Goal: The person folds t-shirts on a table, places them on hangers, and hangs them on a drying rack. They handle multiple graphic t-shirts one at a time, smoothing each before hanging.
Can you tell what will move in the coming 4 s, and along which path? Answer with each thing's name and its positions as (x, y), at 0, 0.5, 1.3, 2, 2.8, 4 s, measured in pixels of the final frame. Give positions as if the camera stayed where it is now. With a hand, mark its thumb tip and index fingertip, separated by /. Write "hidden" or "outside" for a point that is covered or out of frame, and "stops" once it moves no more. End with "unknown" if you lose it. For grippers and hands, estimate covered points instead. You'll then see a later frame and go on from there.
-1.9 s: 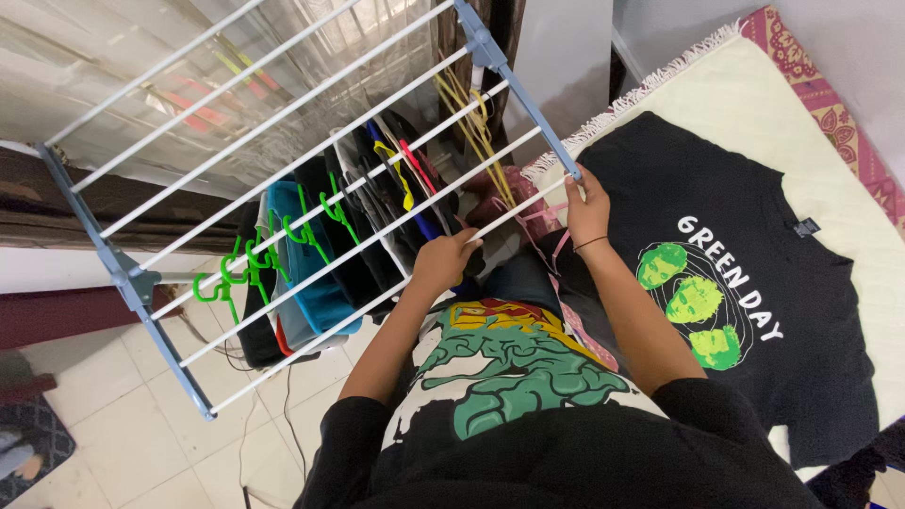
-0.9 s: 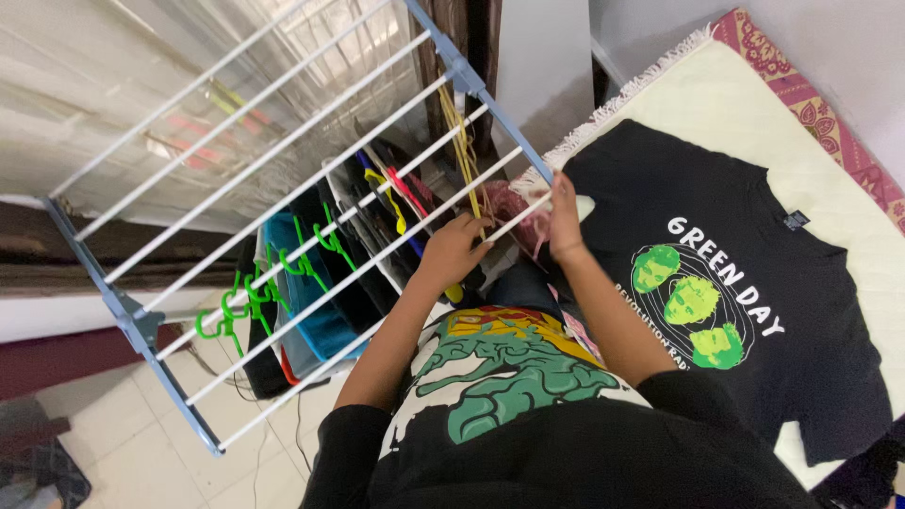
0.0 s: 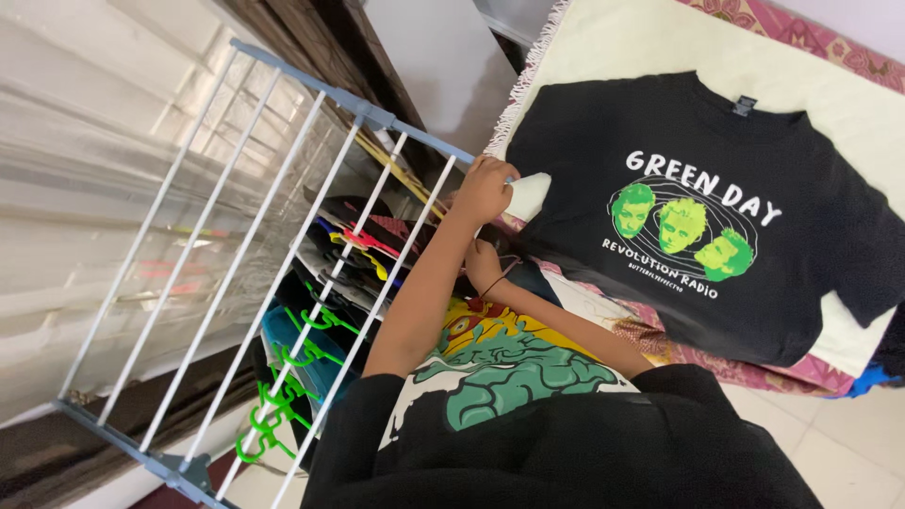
pink plastic hanger: (464, 260) (480, 262) (671, 314) (720, 297) (741, 215) (777, 186)
black Green Day t-shirt: (686, 219) (686, 219) (686, 219) (686, 219) (686, 219) (644, 198)
left hand: (504, 187)/(513, 178) (502, 197)/(516, 181) (634, 249)/(625, 245) (751, 245)/(744, 236) (799, 163)/(802, 138) (697, 86)/(686, 87)
right hand: (466, 236)/(462, 256) (485, 248)/(479, 255) (771, 296)/(758, 301) (770, 332)/(746, 322) (760, 262)/(732, 260) (782, 260)/(777, 247)

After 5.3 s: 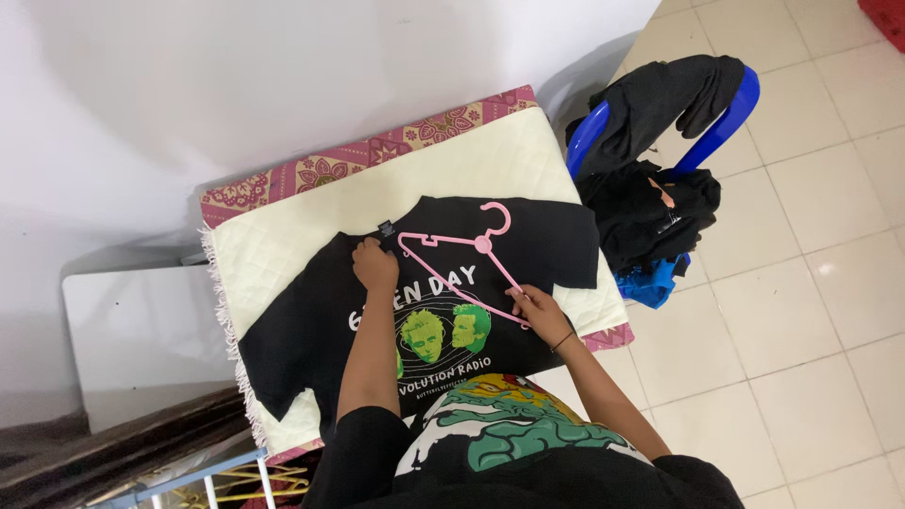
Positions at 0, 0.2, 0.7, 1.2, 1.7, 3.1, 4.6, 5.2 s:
pink plastic hanger: (472, 266) (471, 265) (447, 278) (429, 291) (446, 293) (475, 334) (481, 347) (455, 310)
black Green Day t-shirt: (427, 308) (428, 307) (434, 312) (434, 327) (432, 336) (428, 326) (447, 324) (467, 318)
left hand: (390, 253)/(376, 242) (385, 252)/(362, 241) (342, 270)/(332, 269) (336, 297)/(334, 286) (344, 302)/(345, 296) (392, 345)/(390, 333) (460, 352)/(462, 335) (417, 354)/(420, 344)
right hand: (515, 293)/(506, 296) (515, 293)/(507, 296) (499, 291)/(492, 299) (486, 293)/(483, 298) (507, 298)/(502, 300) (535, 322)/(539, 320) (512, 332)/(505, 325) (458, 375)/(449, 348)

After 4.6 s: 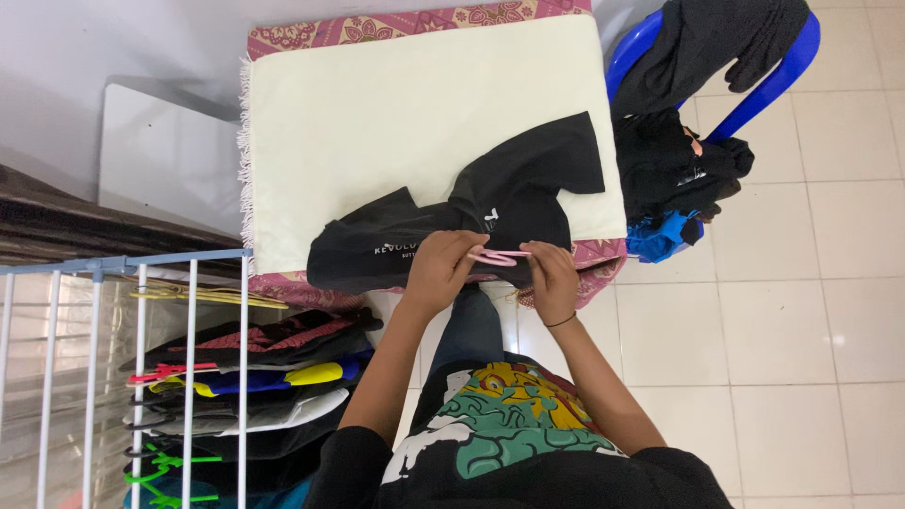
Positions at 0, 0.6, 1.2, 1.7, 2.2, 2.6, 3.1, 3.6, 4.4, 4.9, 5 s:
pink plastic hanger: (495, 256) (479, 216) (432, 232) (457, 244) (451, 242) (443, 238) (468, 259) (461, 238) (455, 254) (469, 250) (464, 250)
black Green Day t-shirt: (467, 226) (486, 230) (464, 242) (460, 247) (474, 247) (469, 246) (472, 247) (472, 250) (469, 254) (473, 261) (475, 260)
left hand: (476, 250)/(482, 235) (429, 248)/(434, 240) (400, 246)/(403, 239) (422, 266)/(426, 260) (411, 265)/(415, 262) (406, 260)/(412, 252) (435, 278)/(439, 270) (456, 246)/(458, 239) (438, 252)/(435, 252) (462, 251)/(462, 245) (456, 250)/(457, 244)
right hand: (528, 254)/(523, 245) (462, 282)/(462, 252) (480, 268)/(492, 243) (516, 228)/(532, 204) (524, 217)/(522, 193) (513, 246)/(512, 198) (531, 244)/(536, 214) (502, 255)/(509, 223) (511, 239)/(501, 219) (515, 227)/(503, 212) (514, 228)/(506, 204)

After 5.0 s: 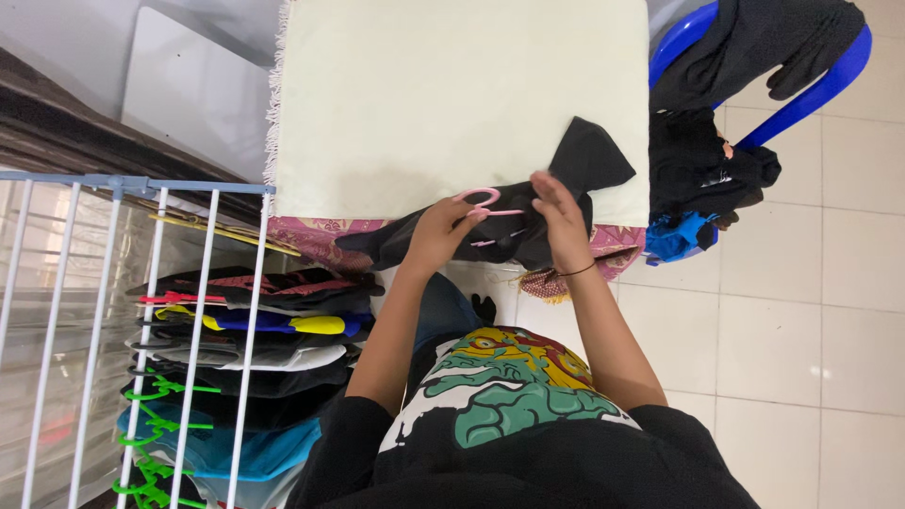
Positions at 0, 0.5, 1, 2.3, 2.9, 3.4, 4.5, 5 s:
pink plastic hanger: (489, 216) (469, 225) (488, 231) (528, 194) (502, 187) (510, 188) (538, 186) (547, 192)
black Green Day t-shirt: (498, 229) (489, 225) (495, 221) (528, 223) (522, 223) (527, 222) (532, 220) (535, 221)
left hand: (481, 215)/(482, 210) (464, 216)/(450, 228) (481, 223)/(476, 220) (475, 198)/(480, 185) (457, 189)/(456, 187) (466, 189)/(466, 183) (459, 195)/(462, 185) (467, 206)/(462, 189)
right hand: (541, 201)/(536, 175) (527, 217)/(521, 204) (533, 226)/(530, 214) (580, 196)/(586, 185) (592, 210)/(595, 193) (592, 213)/(591, 197) (593, 207)/(598, 187) (595, 207)/(603, 171)

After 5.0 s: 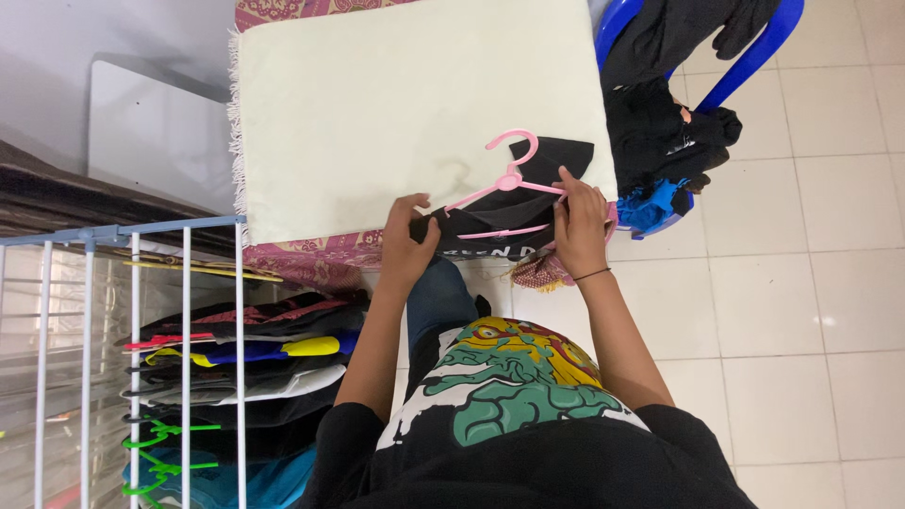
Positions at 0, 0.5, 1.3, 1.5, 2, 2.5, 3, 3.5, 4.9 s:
pink plastic hanger: (509, 197) (499, 198) (509, 203) (511, 198) (516, 199) (510, 191) (502, 179) (498, 205) (464, 234)
left hand: (432, 220)/(426, 204) (440, 231)/(423, 216) (438, 221)/(436, 220) (441, 220)/(441, 212) (450, 217)/(451, 212) (451, 213)/(449, 206) (444, 207)/(440, 201) (444, 228)/(437, 215) (392, 228)/(403, 203)
right hand: (559, 205)/(561, 169) (550, 200)/(559, 175) (561, 202)/(581, 186) (565, 205)/(580, 191) (569, 207)/(584, 193) (557, 205)/(579, 175) (548, 197)/(573, 164) (551, 215)/(563, 202) (530, 261)/(533, 247)

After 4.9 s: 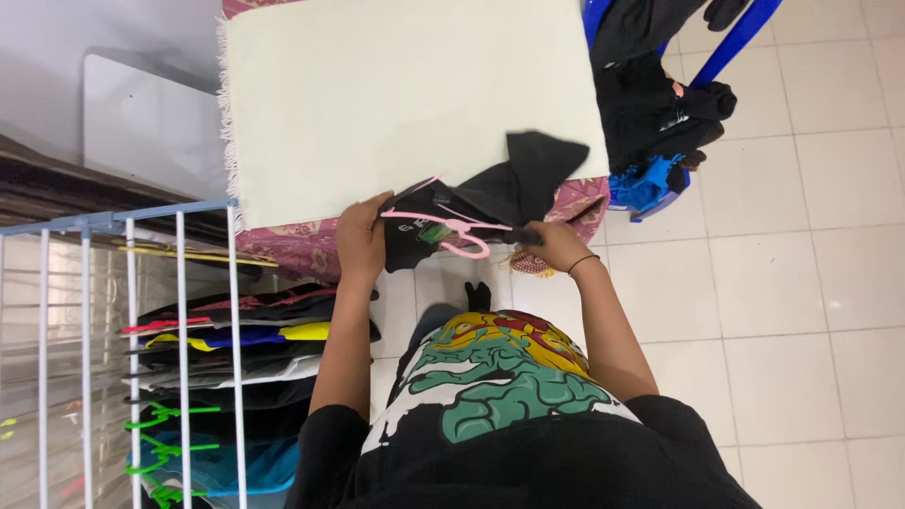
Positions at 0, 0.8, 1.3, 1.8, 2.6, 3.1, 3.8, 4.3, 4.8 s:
pink plastic hanger: (452, 222) (386, 268) (358, 300) (350, 318) (394, 278) (375, 263) (301, 286) (265, 291) (254, 288)
black Green Day t-shirt: (474, 209) (401, 269) (367, 304) (355, 325) (386, 301) (404, 277) (355, 300) (304, 304) (300, 305)
left hand: (379, 217)/(389, 192) (325, 291)/(326, 274) (310, 355)/(311, 332) (330, 372)/(324, 350) (311, 387)/(260, 398) (312, 399)/(257, 412) (258, 409)/(209, 444) (218, 419)/(180, 448) (216, 424)/(176, 446)
right hand: (521, 247)/(524, 234) (457, 251)/(459, 238) (404, 259)/(401, 247) (368, 298)/(366, 299) (397, 267)/(393, 265) (383, 255)/(365, 253) (312, 290)/(297, 287) (282, 294)/(264, 290) (271, 287)/(259, 286)

